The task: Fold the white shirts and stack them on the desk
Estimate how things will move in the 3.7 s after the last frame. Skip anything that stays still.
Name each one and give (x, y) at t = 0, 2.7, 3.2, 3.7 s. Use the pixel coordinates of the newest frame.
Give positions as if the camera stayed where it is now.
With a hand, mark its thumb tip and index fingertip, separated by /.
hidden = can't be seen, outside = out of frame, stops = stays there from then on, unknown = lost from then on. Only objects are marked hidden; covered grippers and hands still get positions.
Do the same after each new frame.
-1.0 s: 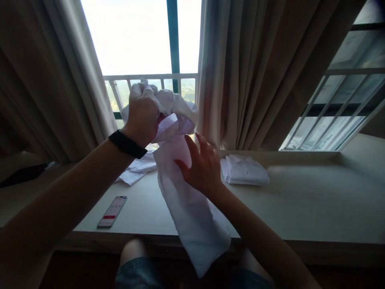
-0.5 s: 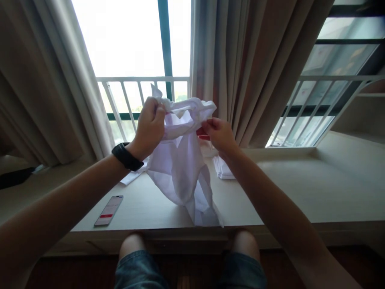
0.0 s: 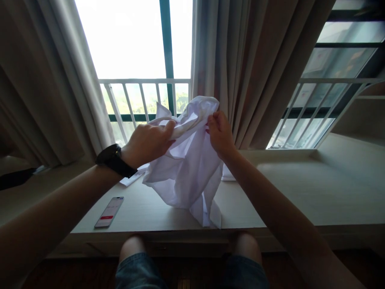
white long-sleeved shirt: (186, 163) (191, 191) (190, 204) (190, 184)
left hand: (175, 138)/(172, 132) (146, 157)/(142, 160) (150, 178)/(142, 183) (145, 146)/(142, 146)

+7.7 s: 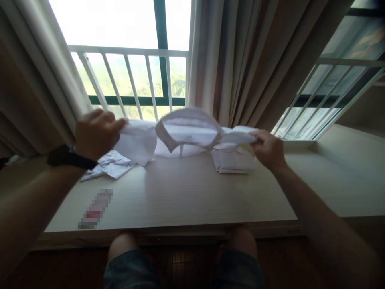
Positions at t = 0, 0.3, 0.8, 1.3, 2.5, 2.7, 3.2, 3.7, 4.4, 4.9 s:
white long-sleeved shirt: (183, 140) (182, 178) (179, 194) (178, 195) (180, 193) (177, 191) (176, 187) (177, 187) (174, 190) (172, 189)
left hand: (123, 126)/(125, 123) (138, 202)/(145, 195) (133, 226)/(132, 221) (154, 230)/(152, 227) (183, 220)/(183, 220) (196, 201)/(199, 192) (203, 186)/(205, 179) unknown
right hand: (251, 142)/(245, 135) (227, 202)/(219, 196) (223, 224)/(229, 208) (220, 209)/(219, 204) (225, 196)/(216, 195) (224, 196)/(215, 196) (234, 188)/(218, 184) (261, 197)/(257, 190) (291, 237)/(276, 229) (291, 231)/(288, 226)

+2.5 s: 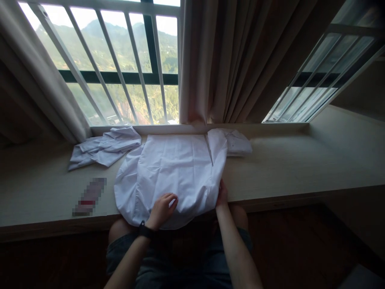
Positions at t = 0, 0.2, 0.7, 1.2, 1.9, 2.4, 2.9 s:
white long-sleeved shirt: (174, 178) (172, 177) (171, 173) (172, 172) (168, 176) (167, 175) (168, 173)
left hand: (179, 203)/(179, 203) (191, 185)/(194, 177) (198, 171)/(200, 164) unknown
right hand: (220, 179)/(210, 178) (218, 178)/(209, 179) (229, 171)/(212, 168) (254, 178)/(250, 171) (278, 211)/(265, 205) (278, 206)/(276, 202) (317, 217)/(323, 217)

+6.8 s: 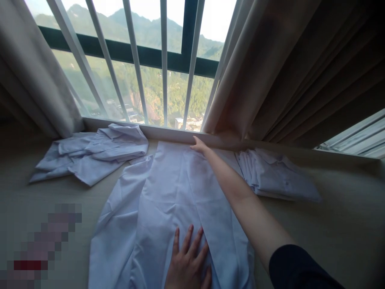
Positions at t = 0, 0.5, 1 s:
white long-sleeved shirt: (174, 221) (182, 233) (186, 234)
left hand: (209, 271)/(213, 242) (211, 276)/(212, 243) (215, 285)/(221, 261)
right hand: (191, 148)/(193, 139) (254, 245)/(255, 229) (254, 233)/(253, 221)

